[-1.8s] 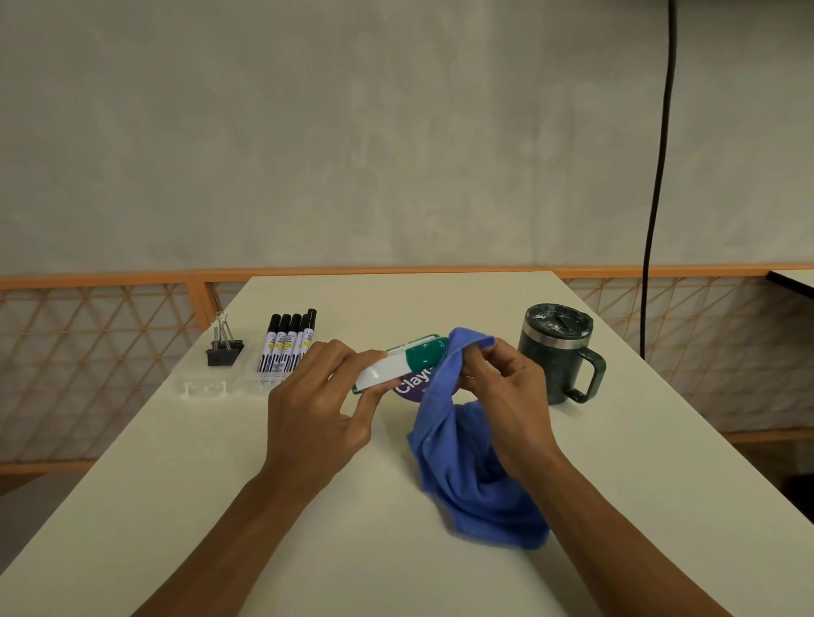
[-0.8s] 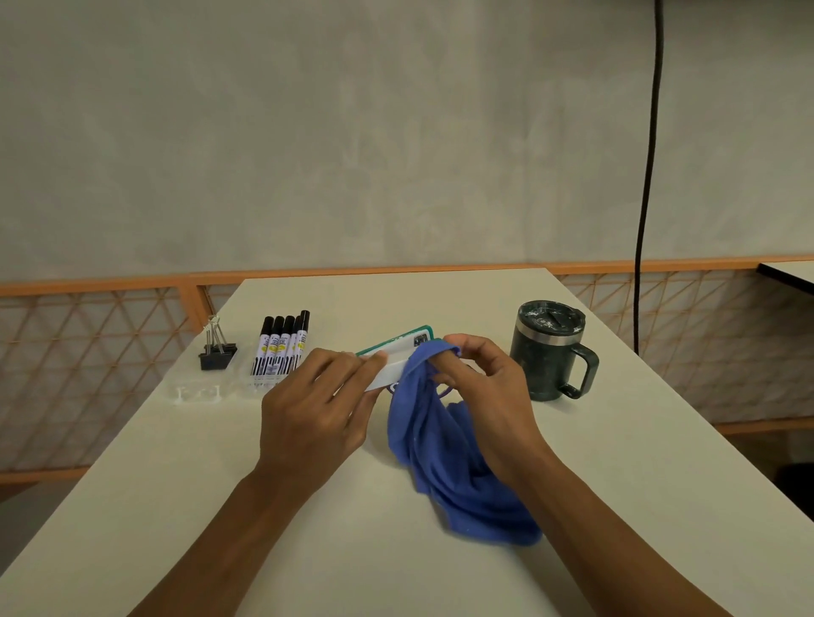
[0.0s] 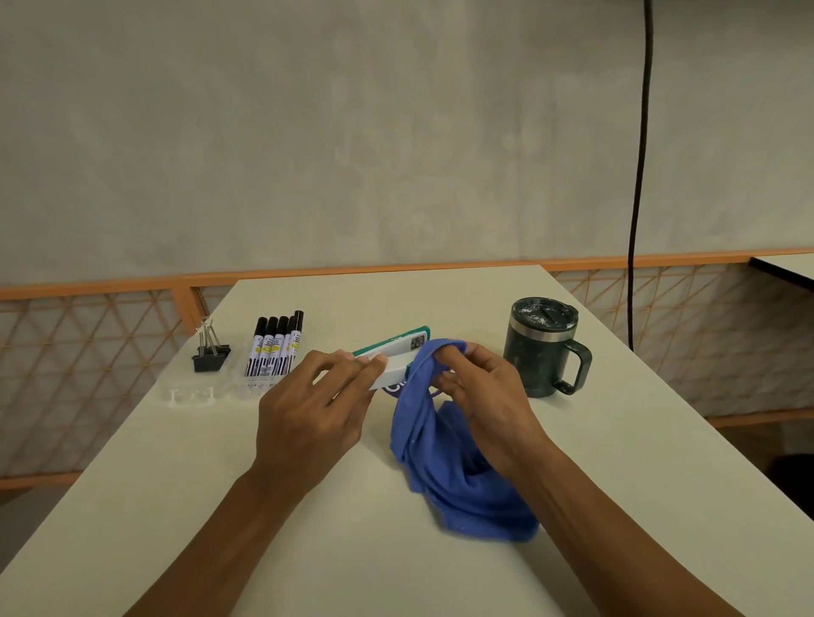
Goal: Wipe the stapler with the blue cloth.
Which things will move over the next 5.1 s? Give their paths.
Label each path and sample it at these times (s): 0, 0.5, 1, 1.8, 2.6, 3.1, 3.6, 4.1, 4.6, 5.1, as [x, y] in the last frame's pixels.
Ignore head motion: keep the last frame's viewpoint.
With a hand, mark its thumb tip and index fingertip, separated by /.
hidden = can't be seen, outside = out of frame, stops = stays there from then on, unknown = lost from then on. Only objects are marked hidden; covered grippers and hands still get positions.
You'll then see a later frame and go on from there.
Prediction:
green and white stapler: [397, 355] [405, 356] [397, 384] [395, 387] [390, 373] [394, 377] [389, 367] [394, 385] [393, 377] [398, 382]
left hand: [360, 371]/[366, 352] [389, 383]/[363, 341] [382, 398]/[389, 391] [390, 408]/[388, 392] [374, 387]/[380, 380] [387, 393]/[389, 383] [376, 383]/[387, 382] [384, 399]/[400, 404] [382, 395]/[393, 389] [388, 408]/[385, 379]
right hand: [436, 352]/[429, 353] [452, 347]/[451, 346] [434, 359]/[438, 343] [433, 352]/[436, 347] [426, 367]/[429, 331] [433, 346]/[454, 326] [427, 358]/[444, 332] [447, 345]/[461, 322] [447, 340]/[455, 323] [446, 346]/[437, 343]

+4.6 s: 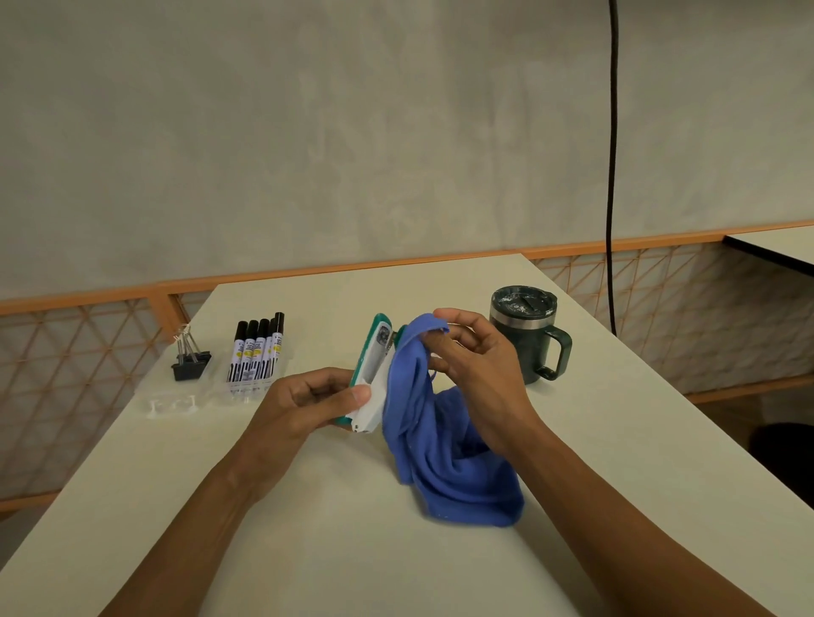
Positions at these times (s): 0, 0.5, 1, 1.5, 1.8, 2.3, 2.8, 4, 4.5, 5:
green and white stapler: [374, 374] [380, 378] [368, 370] [372, 367] [370, 360] [370, 368] [373, 355] [381, 377] [375, 373] [368, 359]
blue cloth: [443, 441] [437, 448] [434, 448] [434, 446] [435, 446] [441, 443] [433, 449] [443, 461] stops
left hand: [363, 392]/[375, 386] [370, 405]/[366, 376] [357, 388]/[353, 369] [368, 391]/[363, 368] [354, 381]/[355, 366] [354, 384]/[372, 379] [363, 384]/[357, 363] [346, 368]/[348, 344] [351, 366]/[342, 347] [345, 367]/[340, 346]
right hand: [427, 333]/[434, 316] [426, 340]/[417, 336] [407, 348]/[420, 325] [411, 342]/[432, 318] [413, 344]/[425, 318] [424, 342]/[436, 314] [404, 354]/[419, 326] [398, 363]/[407, 329] [388, 369]/[401, 332] [390, 362]/[399, 326]

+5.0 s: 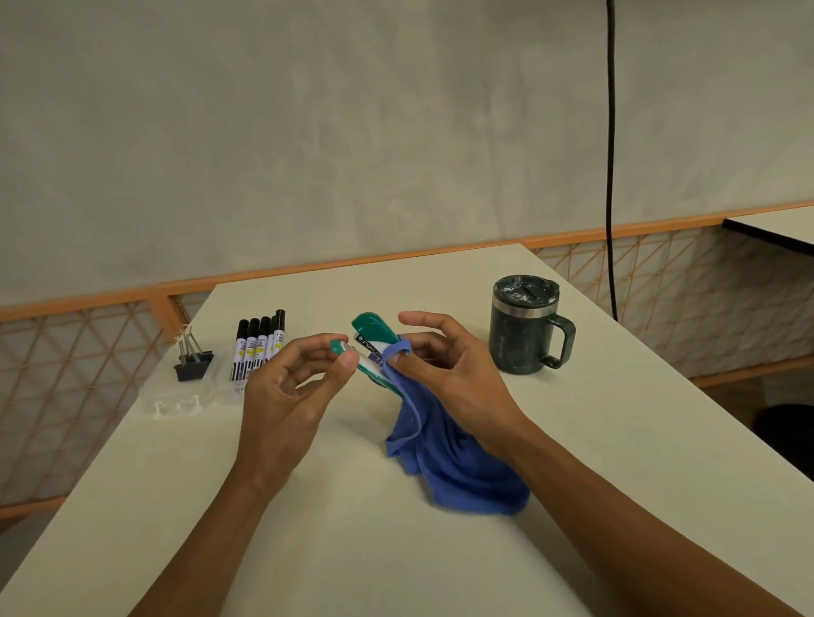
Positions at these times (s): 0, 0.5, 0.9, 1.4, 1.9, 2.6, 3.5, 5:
green and white stapler: [371, 352] [350, 345] [344, 341] [384, 277] [387, 267] [381, 302] [382, 391] [379, 347]
blue cloth: [448, 450] [447, 452] [440, 450] [450, 424] [452, 426] [437, 421] [444, 437] [420, 434]
left hand: [349, 361]/[343, 341] [312, 344]/[313, 333] [306, 343]/[310, 332] [348, 360]/[351, 342] [405, 404]/[404, 397] [384, 398]/[367, 391] [370, 393]/[364, 360] [363, 370]/[356, 358]
right hand: [394, 355]/[402, 318] [390, 368]/[397, 334] [387, 361]/[402, 342] [424, 312]/[441, 282] [428, 305]/[451, 277] [427, 326]/[445, 288] [428, 385]/[431, 341] [402, 347]/[414, 324]

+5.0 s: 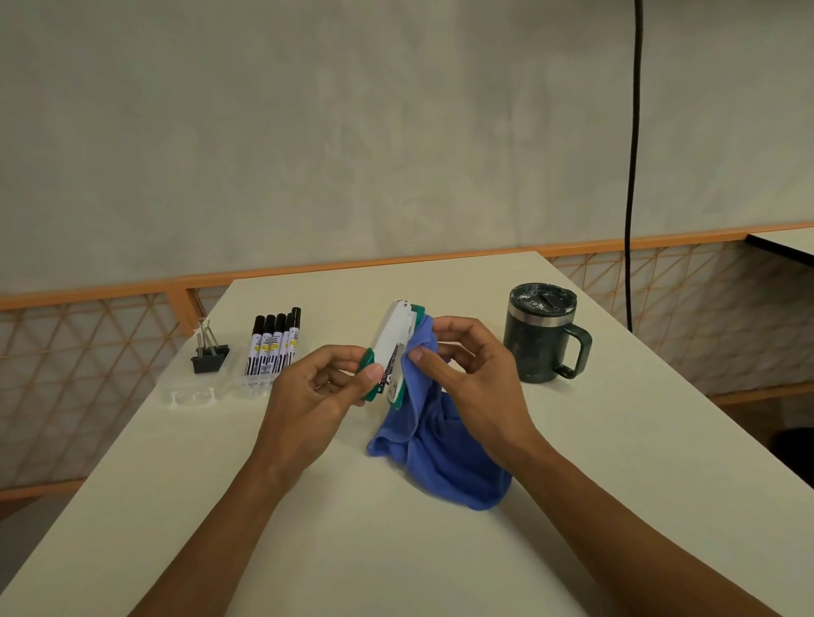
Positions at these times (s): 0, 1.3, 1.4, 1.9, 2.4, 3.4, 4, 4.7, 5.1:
green and white stapler: [394, 349] [372, 333] [369, 333] [351, 326] [356, 335] [355, 345] [348, 341] [366, 353] [385, 362]
blue cloth: [432, 438] [430, 446] [429, 448] [431, 442] [427, 444] [422, 456] [420, 456] [431, 446] [437, 450]
left hand: [378, 371]/[371, 358] [355, 356]/[353, 345] [352, 355]/[351, 346] [340, 348]/[347, 341] [346, 353]/[355, 338] [349, 357]/[353, 348] [335, 351]/[343, 340] [349, 361]/[360, 354] [365, 366]/[383, 360]
right hand: [418, 349]/[430, 328] [394, 373]/[407, 355] [393, 375]/[406, 355] [407, 377]/[416, 353] [413, 363]/[405, 358] [390, 373]/[385, 353] [416, 382]/[384, 359] [404, 353]/[402, 339] [430, 343]/[408, 315]

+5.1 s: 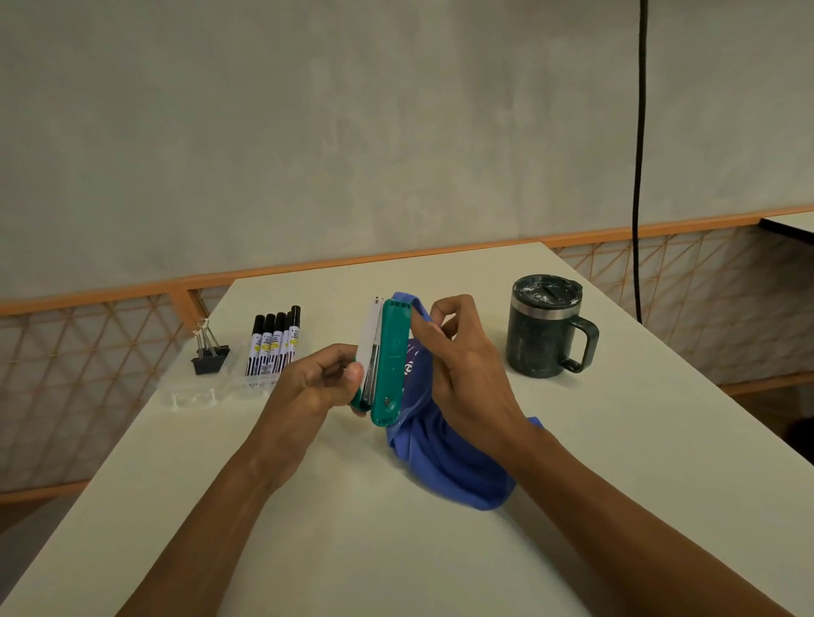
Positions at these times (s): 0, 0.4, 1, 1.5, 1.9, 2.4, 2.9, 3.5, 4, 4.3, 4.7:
green and white stapler: [384, 360] [366, 353] [365, 353] [361, 352] [340, 330] [322, 324] [322, 320] [341, 332] [300, 314] [322, 322] [372, 348]
blue cloth: [439, 449] [430, 452] [422, 451] [421, 455] [411, 452] [407, 453] [406, 453] [407, 453] [497, 436] [408, 457] [432, 441]
left hand: [364, 365]/[381, 358] [344, 363]/[359, 353] [341, 361]/[357, 353] [340, 359]/[351, 353] [321, 346]/[334, 335] [303, 337]/[313, 326] [302, 337]/[310, 324] [329, 345]/[336, 334] [288, 334]/[292, 320] [306, 340]/[314, 327] [353, 364]/[351, 346]
right hand: [430, 339]/[407, 311] [412, 344]/[393, 320] [412, 352]/[384, 319] [405, 355]/[377, 318] [406, 384]/[366, 360] [401, 397]/[365, 362] [404, 390]/[362, 358] [397, 374]/[366, 330] [386, 409]/[357, 375] [405, 394]/[367, 354] [434, 345]/[409, 312]

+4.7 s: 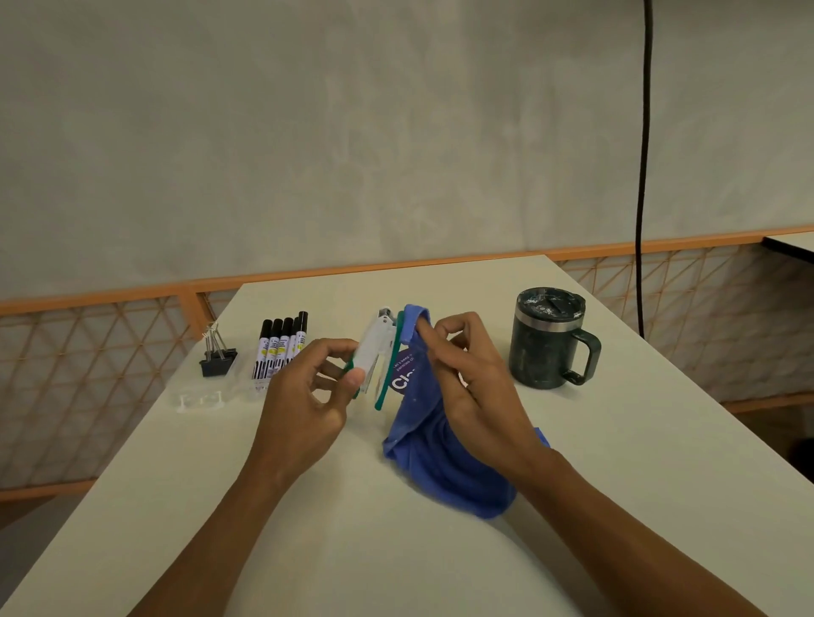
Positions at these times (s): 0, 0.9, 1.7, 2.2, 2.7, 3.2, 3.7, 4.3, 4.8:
green and white stapler: [379, 355] [388, 364] [387, 349] [392, 353] [374, 331] [383, 347] [350, 325] [348, 324] [384, 349]
blue cloth: [436, 448] [444, 448] [434, 458] [439, 442] [428, 452] [433, 436] [408, 448] [404, 449] [435, 444]
left hand: [360, 370]/[359, 352] [371, 379]/[374, 338] [366, 369]/[379, 372] [372, 387]/[377, 371] [356, 372]/[359, 352] [371, 384]/[375, 361] [347, 353]/[352, 346] [348, 352]/[352, 350] [375, 368]/[365, 355]
right hand: [440, 354]/[416, 321] [415, 376]/[429, 343] [405, 402]/[407, 371] [438, 355]/[425, 330] [416, 375]/[400, 353] [424, 341]/[423, 310] [396, 377]/[381, 349] [385, 386]/[370, 361] [435, 355]/[423, 318]

